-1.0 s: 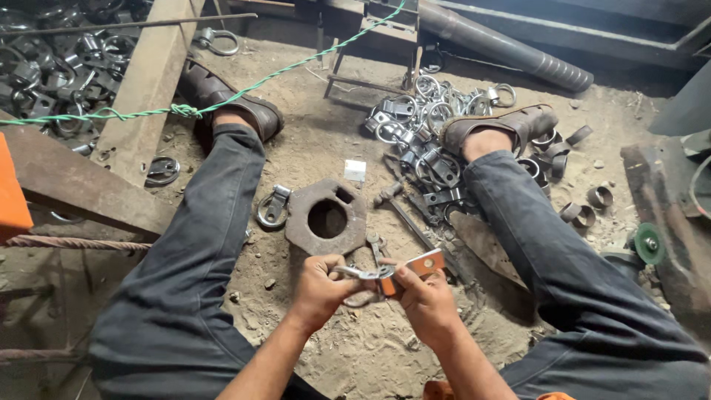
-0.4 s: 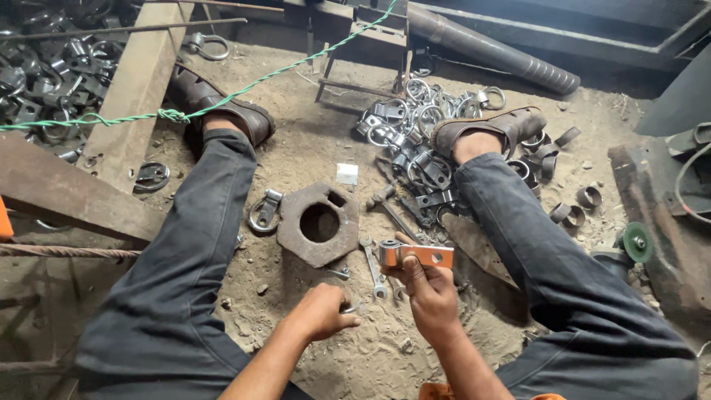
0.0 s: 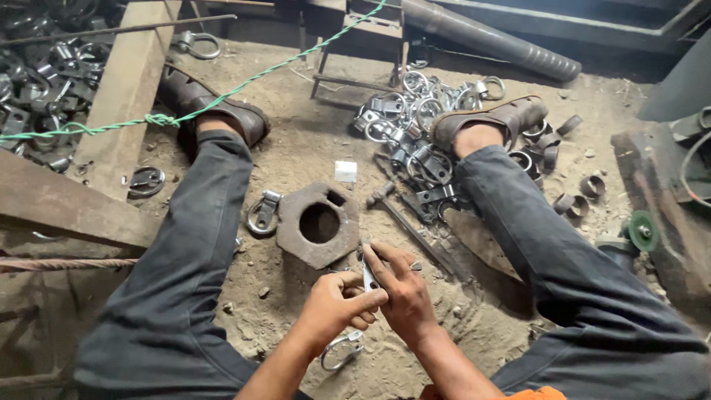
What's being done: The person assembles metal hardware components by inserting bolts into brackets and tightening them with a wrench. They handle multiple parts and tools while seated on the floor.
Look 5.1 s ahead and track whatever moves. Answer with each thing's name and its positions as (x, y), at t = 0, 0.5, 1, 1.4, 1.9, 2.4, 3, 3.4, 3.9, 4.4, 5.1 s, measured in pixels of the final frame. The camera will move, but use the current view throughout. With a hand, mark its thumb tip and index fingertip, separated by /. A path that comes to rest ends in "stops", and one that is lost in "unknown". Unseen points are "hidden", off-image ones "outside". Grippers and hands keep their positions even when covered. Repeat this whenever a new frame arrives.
steel bracket with rolled eye: (370, 277) (359, 268) (350, 253) (337, 255) (341, 250) (341, 251) (341, 251) (342, 249) (340, 250) (340, 251) (347, 242)
small hammer: (407, 224) (395, 227) (394, 216) (393, 215) (389, 227) (373, 255) (367, 261) (386, 252) (384, 248) (391, 242) (409, 242)
left hand: (378, 292)/(377, 299) (355, 288)/(363, 294) (338, 267)/(350, 274) (328, 253)/(337, 276) (335, 256)/(341, 281) (336, 256)/(340, 278) (336, 256)/(340, 277) (335, 257)/(341, 279) (338, 253)/(340, 271) (342, 257)/(348, 269) (344, 254)/(342, 263)
right hand: (377, 279)/(370, 246) (412, 244)/(419, 229) (411, 238)/(415, 231) (412, 237)/(416, 230) (412, 269)/(402, 263) (400, 282)/(398, 284) (396, 284)/(396, 279) (407, 281)/(406, 289) (407, 283)/(400, 276) (412, 272)/(407, 274) (417, 271)/(425, 258)

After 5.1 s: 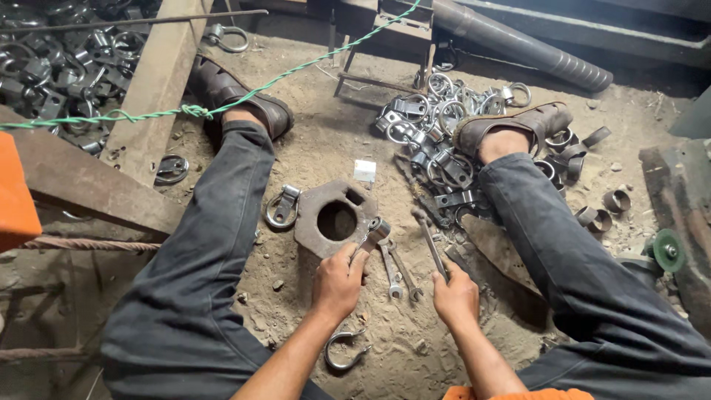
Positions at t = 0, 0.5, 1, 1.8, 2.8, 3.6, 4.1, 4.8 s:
U-shaped steel shackle: (345, 350) (345, 350) (345, 350) (345, 350) (345, 350) (345, 350) (347, 357) (374, 308)
steel bracket with rolled eye: (369, 240) (388, 244) (410, 259) (407, 262) (405, 263) (424, 273) (418, 271) hidden
left hand: (365, 251)/(363, 261) (373, 258)/(375, 248) (382, 270)/(391, 259) (398, 273)/(392, 277) (395, 269)/(397, 281) (388, 295)/(375, 289) (341, 320)/(341, 322) (364, 299)/(363, 293)
right hand: (434, 274)/(443, 261) (430, 263)/(438, 244) (440, 256)/(424, 241) (445, 251)/(419, 253) (427, 265)/(413, 252) (428, 261)/(431, 246) (435, 256)/(436, 239) (417, 261)/(406, 249)

